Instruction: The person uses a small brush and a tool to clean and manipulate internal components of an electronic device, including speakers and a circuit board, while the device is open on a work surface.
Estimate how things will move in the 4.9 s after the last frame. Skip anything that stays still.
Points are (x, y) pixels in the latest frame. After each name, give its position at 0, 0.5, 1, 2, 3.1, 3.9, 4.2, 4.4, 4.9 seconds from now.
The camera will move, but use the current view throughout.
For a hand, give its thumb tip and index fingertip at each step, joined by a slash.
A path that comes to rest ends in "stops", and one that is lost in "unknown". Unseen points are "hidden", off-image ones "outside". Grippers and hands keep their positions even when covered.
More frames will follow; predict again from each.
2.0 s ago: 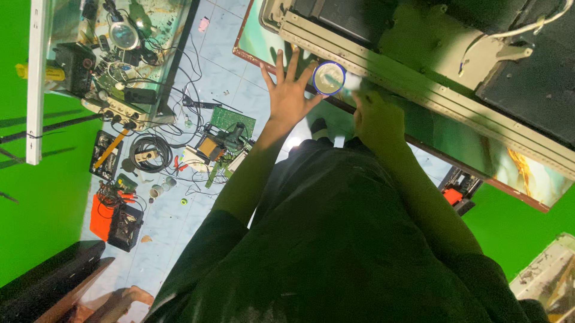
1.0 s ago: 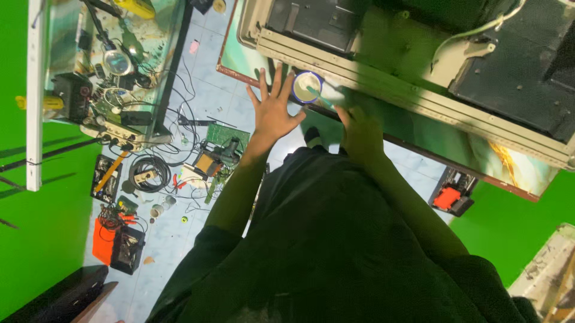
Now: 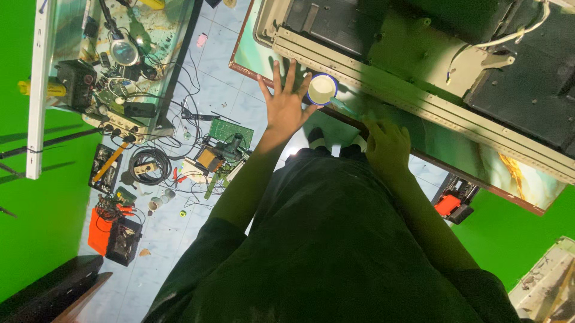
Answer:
teal toothbrush: (349, 111) (365, 115) (564, 164) outside outside outside outside outside outside
left hand: (318, 108)/(308, 76) (327, 119)/(304, 68) (415, 110)/(427, 57) outside (561, 131)/outside (543, 133)/(569, 99) stops
right hand: (371, 135)/(364, 119) (381, 141)/(381, 128) (560, 192)/(571, 184) outside outside outside outside outside outside

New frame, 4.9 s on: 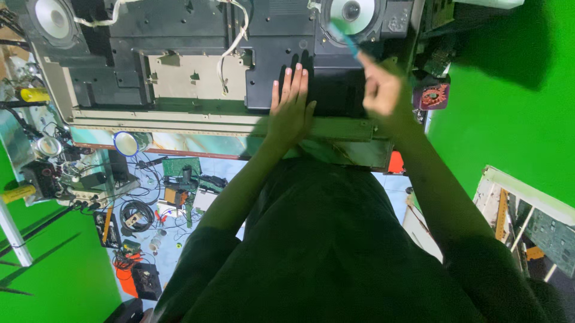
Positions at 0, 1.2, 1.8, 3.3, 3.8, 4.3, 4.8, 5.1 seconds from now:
teal toothbrush: (351, 45) (375, 11) (375, 18) (387, 1) (385, 2) (375, 20) (379, 20) (381, 20)
left hand: (313, 103)/(303, 71) (351, 53)/outside (352, 47)/outside (355, 52)/outside (355, 49)/outside stops
right hand: (370, 84)/(359, 57) (408, 44)/(395, 18) (403, 51)/(392, 31) (404, 32)/(394, 13) (404, 39)/(394, 23) (395, 44)/(392, 28) (434, 12)/(416, 0) (425, 20)/(406, 7)

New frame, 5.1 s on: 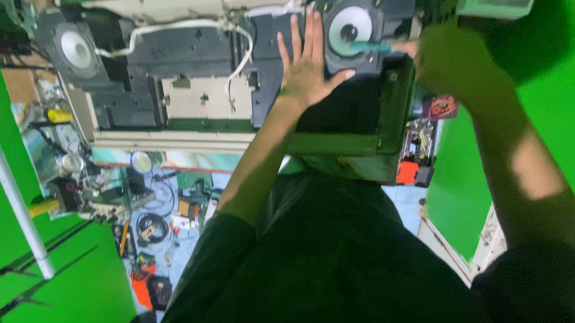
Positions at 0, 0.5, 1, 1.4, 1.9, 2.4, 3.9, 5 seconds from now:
teal toothbrush: (380, 47) (384, 24) (382, 17) (364, 29) (360, 38) (350, 35) (345, 65) (363, 74)
left hand: (354, 75)/(315, 16) (353, 76)/(314, 17) (353, 80)/(314, 22) (354, 80)/(314, 20) (353, 80)/(313, 19) (352, 81)/(308, 23) (313, 110)/(308, 63) (309, 102)/(310, 59)
right hand: (424, 46)/(405, 34) (420, 39)/(403, 18) (413, 28)/(405, 11) (398, 31)/(380, 25) (396, 48)/(381, 42) (374, 59)/(366, 45) (354, 101)/(353, 78) (383, 111)/(380, 101)

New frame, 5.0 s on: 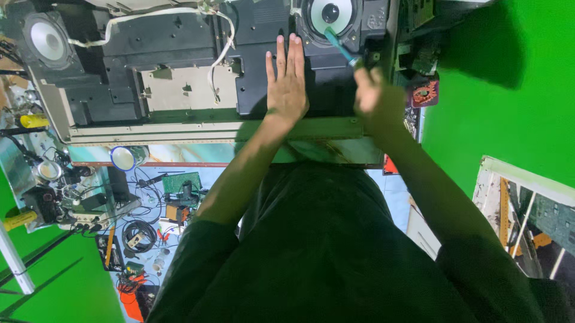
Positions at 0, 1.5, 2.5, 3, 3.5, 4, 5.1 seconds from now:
teal toothbrush: (345, 52) (321, 24) (341, 1) outside outside hidden (371, 6)
right hand: (366, 87)/(362, 77) (348, 50)/(333, 24) (353, 29)/outside (349, 33)/outside (367, 32)/(364, 8) (368, 30)/(357, 1) (385, 37)/(388, 11)

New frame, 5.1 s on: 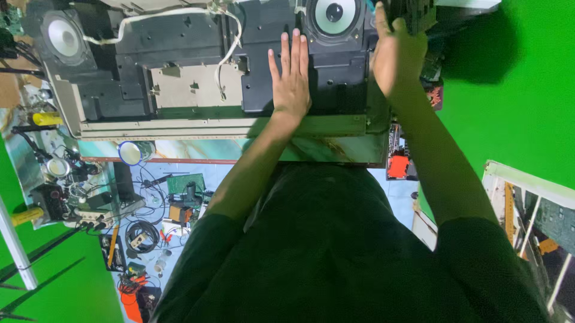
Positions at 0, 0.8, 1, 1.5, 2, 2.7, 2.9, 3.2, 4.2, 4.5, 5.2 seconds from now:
teal toothbrush: (370, 5) (367, 36) (342, 48) (332, 45) (335, 35) (333, 39) (333, 41) (332, 43) (349, 54) (343, 54) (349, 57)
left hand: (294, 83)/(299, 37) (294, 79)/(297, 36) (292, 79)/(296, 35) (296, 76)/(297, 34) (296, 73)/(296, 31) (292, 84)/(299, 35) (294, 83)/(297, 34) (299, 84)/(289, 39) (298, 84)/(295, 42) (297, 87)/(294, 41) (312, 86)/(300, 39)
right hand: (384, 36)/(386, 10) (385, 64)/(380, 45) (361, 76)/(358, 56) (351, 83)/(347, 54) (355, 65)/(350, 34) (363, 47)/(358, 23) (363, 49)/(353, 33) (356, 64)/(341, 40) (363, 83)/(360, 60) (358, 95)/(354, 72) (362, 87)/(363, 61)

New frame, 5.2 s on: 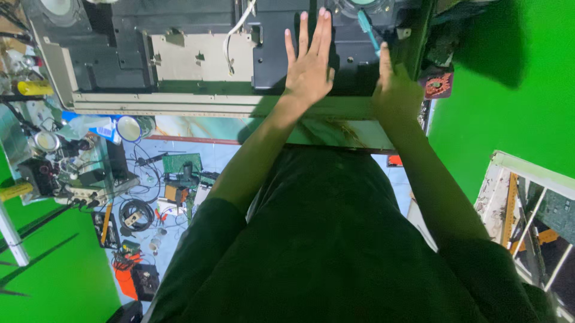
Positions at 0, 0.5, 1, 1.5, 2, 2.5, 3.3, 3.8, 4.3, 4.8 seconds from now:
teal toothbrush: (373, 39) (371, 38) (380, 33) (397, 25) (379, 33) (294, 90) (176, 180) (179, 166) (172, 169) (168, 165)
left hand: (330, 68)/(323, 15) (334, 71)/(327, 13) (335, 70)/(331, 14) (343, 74)/(338, 17) (337, 73)/(332, 17) (237, 115)/(220, 90) (165, 204)/(130, 199) (184, 179)/(145, 169) (179, 175)/(147, 163) (168, 180)/(129, 165)
right hand: (384, 73)/(388, 44) (382, 75)/(382, 43) (394, 73)/(396, 38) (399, 67)/(409, 30) (385, 67)/(388, 40) (314, 107)/(306, 92) (196, 182)/(182, 175) (193, 169)/(182, 165) (187, 172)/(177, 167) (191, 170)/(176, 165)

